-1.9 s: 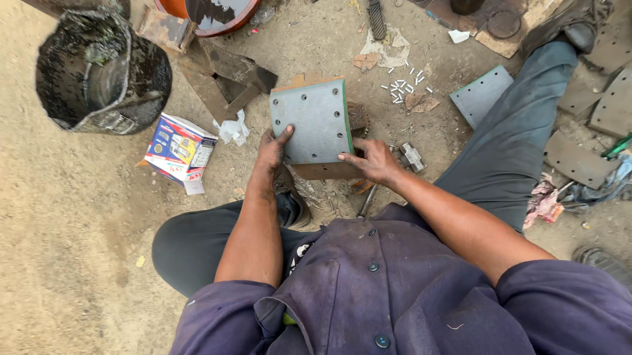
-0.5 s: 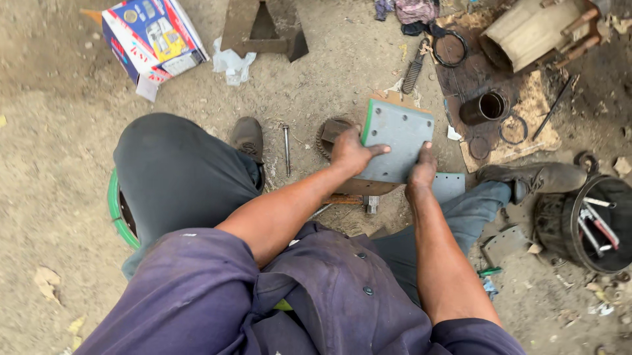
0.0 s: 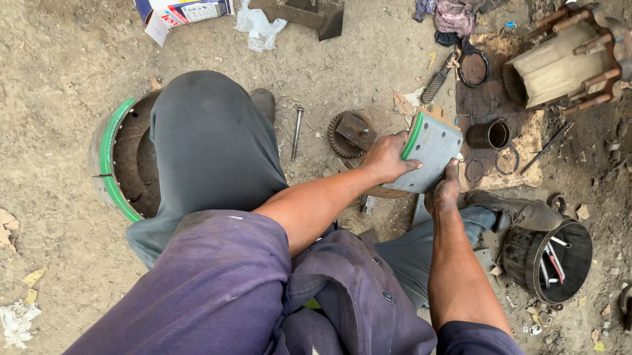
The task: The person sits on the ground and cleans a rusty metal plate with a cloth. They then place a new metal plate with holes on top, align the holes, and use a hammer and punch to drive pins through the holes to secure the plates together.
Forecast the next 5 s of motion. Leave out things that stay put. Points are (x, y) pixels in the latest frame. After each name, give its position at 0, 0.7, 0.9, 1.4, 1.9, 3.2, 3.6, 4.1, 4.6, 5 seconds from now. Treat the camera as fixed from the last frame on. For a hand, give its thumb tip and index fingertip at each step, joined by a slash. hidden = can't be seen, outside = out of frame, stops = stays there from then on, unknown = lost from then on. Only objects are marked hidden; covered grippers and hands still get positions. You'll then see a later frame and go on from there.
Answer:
grey metal plate with holes: (428, 153) (415, 141) (408, 138) (413, 141) (404, 142) (409, 137) (412, 138) stops
rusty curved metal brake shoe: (397, 188) (377, 178) (377, 177) (390, 178) (426, 110) (378, 176) (380, 176) stops
handful of small silver pins: (420, 154) (420, 154) (420, 154) (420, 154) (418, 153) (408, 173) (411, 173) stops
left hand: (419, 166)/(404, 146) (408, 134)/(398, 112) (402, 135)/(387, 113) (408, 138)/(392, 114) (404, 136)/(389, 117) (402, 131)/(390, 109) (408, 132)/(390, 105) (409, 132)/(393, 111) (409, 134)/(391, 115) (411, 129)/(392, 116)
right hand: (457, 160)/(440, 154) (447, 155)/(438, 159) (442, 151)/(431, 150) (433, 173)/(426, 174) (414, 165)/(425, 146) (428, 176)/(424, 165) (433, 169)/(427, 156) (431, 168)/(425, 160) (434, 169)/(426, 160) (429, 169)/(416, 162)

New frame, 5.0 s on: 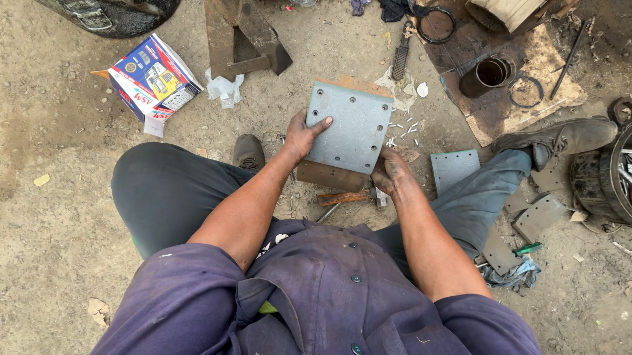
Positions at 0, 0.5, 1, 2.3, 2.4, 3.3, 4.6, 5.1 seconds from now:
left hand: (332, 119)/(319, 114) (333, 118)/(322, 114) (329, 112)/(323, 116) (322, 106)/(322, 113) stops

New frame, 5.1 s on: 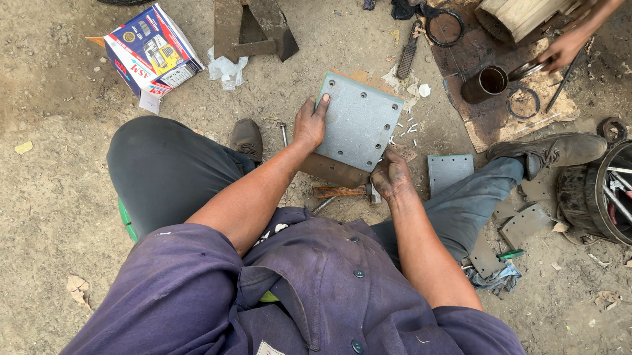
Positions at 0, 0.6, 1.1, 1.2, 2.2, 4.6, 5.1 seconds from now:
grey metal plate with holes: (357, 121) (357, 122) (359, 121) (358, 120) (358, 121) (355, 107) (346, 116)
rusty curved metal brake shoe: (335, 170) (335, 170) (337, 170) (335, 170) (335, 170) (357, 83) (339, 84)
right hand: (387, 148)/(375, 138) (385, 149)/(370, 145) (392, 137)/(372, 140) (395, 133)/(373, 134) (380, 148)/(364, 141) (372, 136)/(365, 140) (363, 140)/(356, 146)

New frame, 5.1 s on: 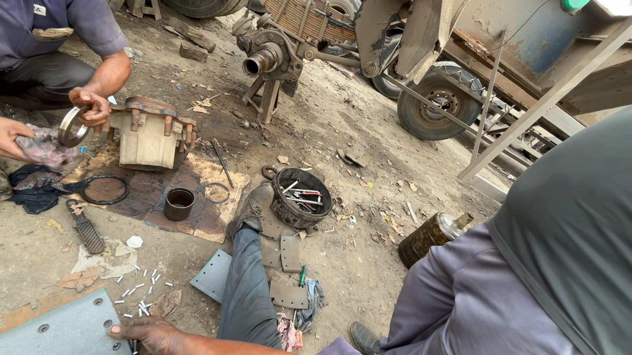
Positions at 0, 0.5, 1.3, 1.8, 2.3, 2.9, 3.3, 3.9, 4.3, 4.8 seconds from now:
grey metal plate with holes: (69, 330) (91, 321) (92, 332) (80, 336) (70, 343) (81, 343) (80, 343) (80, 347) (73, 340) (82, 341)
rusty curved metal brake shoe: (22, 317) outside outside outside outside outside outside outside outside outside
left hand: (75, 310)/(53, 310) (33, 347)/(14, 354) (20, 347)/outside (11, 345)/outside (1, 354)/outside outside outside outside outside outside
right hand: (117, 326)/(120, 336) (138, 303)/(130, 307) (131, 309)/(125, 313) (122, 313)/(112, 317) (120, 312)/(113, 319) (130, 323)/(124, 329) (129, 323)/(128, 327) (143, 321)/(130, 329) (135, 309)/(117, 313) (138, 311)/(121, 314)

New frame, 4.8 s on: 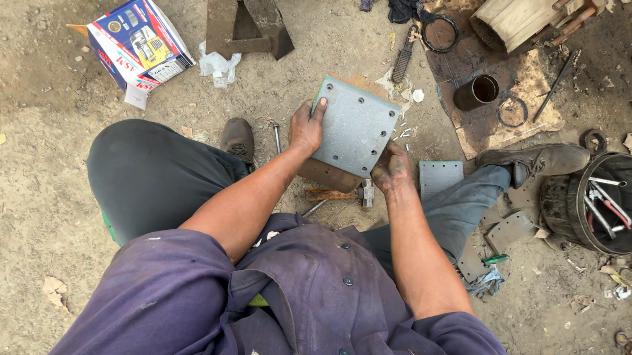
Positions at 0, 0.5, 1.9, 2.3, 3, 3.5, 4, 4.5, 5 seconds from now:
grey metal plate with holes: (354, 126) (353, 128) (349, 110) (346, 106) (351, 124) (354, 127) stops
rusty curved metal brake shoe: (331, 175) (332, 176) (323, 150) (318, 142) (329, 168) (331, 172) (337, 174) stops
left hand: (324, 98)/(316, 109) (324, 99)/(319, 116) (322, 77)/(306, 78) (319, 74)/(300, 77) (325, 86)/(309, 86) (328, 101)/(313, 104) (331, 103)/(320, 107) (331, 101)/(321, 110) (328, 103)/(315, 106)
right hand: (387, 141)/(376, 133) (384, 144)/(372, 139) (389, 110)/(377, 114) (384, 104)/(371, 112) (384, 119)/(375, 122) (394, 128)/(381, 130) stops

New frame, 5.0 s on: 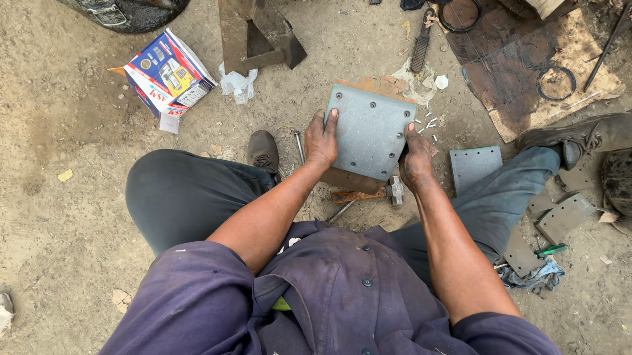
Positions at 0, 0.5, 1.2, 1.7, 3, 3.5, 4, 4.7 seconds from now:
grey metal plate with holes: (368, 131) (366, 131) (364, 132) (367, 132) (345, 131) (339, 139) (349, 143) (356, 142)
rusty curved metal brake shoe: (353, 180) (350, 179) (347, 181) (348, 181) (336, 174) (332, 185) (341, 190) (340, 190)
left hand: (334, 110)/(324, 113) (333, 108)/(325, 114) (332, 110)/(325, 119) (333, 110)/(326, 115) (325, 103)/(314, 102) (318, 119)/(311, 121) (320, 122)/(315, 126) (325, 123)/(321, 126)
right hand: (411, 124)/(393, 129) (420, 128)/(391, 130) (407, 127)/(390, 141) (410, 127)/(391, 139) (384, 126)/(368, 123) (370, 140)/(361, 136) (379, 136)/(371, 137) (382, 140)/(378, 136)

